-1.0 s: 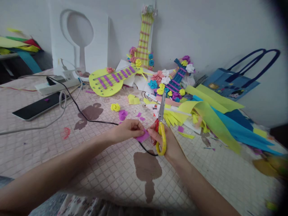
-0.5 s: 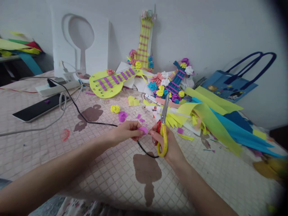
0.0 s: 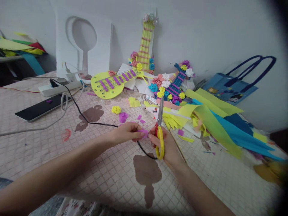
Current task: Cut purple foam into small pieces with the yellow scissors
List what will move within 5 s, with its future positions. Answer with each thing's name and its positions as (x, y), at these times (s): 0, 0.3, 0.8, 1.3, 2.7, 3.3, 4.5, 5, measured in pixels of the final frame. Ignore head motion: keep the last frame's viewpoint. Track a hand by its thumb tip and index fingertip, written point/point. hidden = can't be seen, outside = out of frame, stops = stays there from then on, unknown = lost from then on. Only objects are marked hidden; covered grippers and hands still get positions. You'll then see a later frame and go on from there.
yellow and red handled scissors: (159, 129) (156, 132) (150, 138) (149, 137) (149, 138) (151, 134) (157, 131) (157, 131)
purple foam piece: (144, 132) (139, 120) (134, 112) (134, 113) (133, 114) (135, 117) (142, 134) (142, 135)
left hand: (148, 135)/(141, 137) (143, 121)/(136, 124) (137, 112)/(131, 116) (138, 113)/(132, 117) (137, 115)/(130, 117) (139, 118)/(132, 120) (145, 135)/(140, 136) (144, 138)/(139, 138)
right hand: (147, 135)/(152, 133) (149, 134)/(150, 138) (141, 144)/(150, 149) (141, 143)/(149, 147) (141, 146)/(149, 146) (149, 136)/(147, 144) (146, 140)/(150, 136) (145, 137)/(150, 137)

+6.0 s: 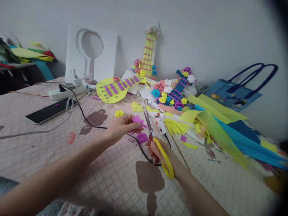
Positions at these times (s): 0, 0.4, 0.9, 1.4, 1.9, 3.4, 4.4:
yellow and red handled scissors: (155, 142) (153, 145) (152, 145) (152, 144) (152, 144) (167, 132) (165, 134)
purple foam piece: (138, 121) (134, 115) (133, 115) (134, 116) (133, 115) (150, 141) (151, 141)
left hand: (144, 125)/(141, 126) (141, 120)/(137, 121) (140, 120)/(136, 120) (139, 119)/(136, 119) (139, 119)/(136, 119) (149, 151)/(149, 140) (149, 143)/(149, 132)
right hand: (148, 143)/(150, 150) (144, 151)/(150, 154) (144, 149)/(150, 152) (144, 148)/(150, 153) (143, 147)/(151, 153) (154, 139)/(159, 138) (154, 144)/(157, 141)

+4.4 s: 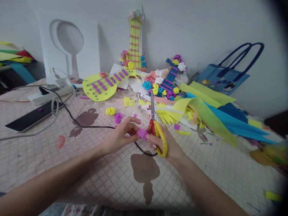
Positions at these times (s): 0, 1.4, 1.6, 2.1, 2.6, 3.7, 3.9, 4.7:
yellow and red handled scissors: (156, 125) (157, 123) (155, 124) (154, 125) (154, 125) (154, 126) (153, 126) (150, 128)
left hand: (140, 136)/(140, 126) (141, 135)/(141, 136) (142, 135)/(140, 135) (142, 138)/(140, 130) stops
right hand: (145, 136)/(149, 133) (145, 131)/(149, 130) (143, 133)/(148, 130) (143, 136)/(147, 132) (142, 134)/(147, 131) (142, 136)/(147, 132) (142, 136)/(147, 132) (138, 140)/(146, 132)

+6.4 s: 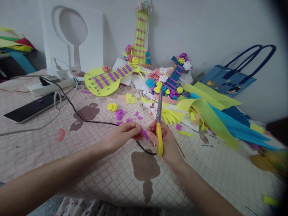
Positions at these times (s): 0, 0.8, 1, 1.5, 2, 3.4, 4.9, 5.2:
yellow and red handled scissors: (159, 125) (159, 125) (159, 125) (158, 125) (158, 125) hidden (143, 136) (144, 135)
purple foam piece: (144, 133) (144, 133) (144, 133) (144, 134) (143, 133) (133, 110) (130, 107) (128, 108)
left hand: (144, 128)/(141, 135) (146, 133)/(141, 135) (146, 133)/(141, 135) (144, 126)/(141, 135) (149, 139)/(143, 141) (131, 108)/(128, 113) (128, 107)/(126, 112) (127, 106)/(126, 111)

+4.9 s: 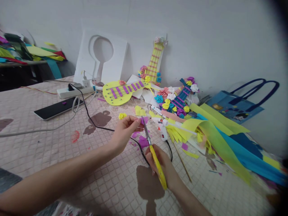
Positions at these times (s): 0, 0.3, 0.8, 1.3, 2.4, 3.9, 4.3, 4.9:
yellow and red handled scissors: (152, 150) (153, 149) (163, 142) (167, 142) (163, 145) hidden (169, 146) (163, 150)
purple foam piece: (144, 121) (142, 121) (147, 134) (150, 145) (148, 151) hidden (154, 148) (154, 150)
left hand: (142, 120)/(140, 124) (142, 119)/(140, 124) (149, 132)/(144, 135) (155, 148)/(147, 150) (143, 172)/(142, 169) (141, 171)/(144, 167) (154, 142)/(148, 149) (156, 156)/(151, 150)
right hand: (143, 152)/(150, 158) (145, 152)/(148, 158) (154, 144)/(156, 150) (153, 149)/(158, 145) (151, 150)/(155, 149) unknown

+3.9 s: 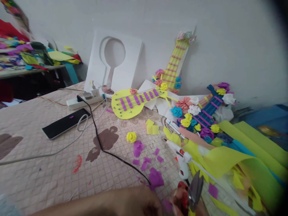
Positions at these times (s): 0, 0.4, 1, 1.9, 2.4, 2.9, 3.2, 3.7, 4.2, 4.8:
yellow and red handled scissors: hidden (195, 206) outside (194, 203) (191, 193) (187, 196) (187, 199) (186, 198) (183, 199) (182, 202)
purple foam piece: hidden (172, 201) (172, 212) (170, 203) (167, 195) (163, 199) (164, 201) (165, 197) (163, 198) (162, 200)
left hand: outside (174, 204)/(163, 203) outside/(167, 208) (161, 203)/(170, 210) (160, 188)/(169, 180) (159, 197)/(168, 203) (164, 208)/(164, 211) (166, 209)/(162, 204) (165, 210)/(160, 194) (165, 212)/(159, 196)

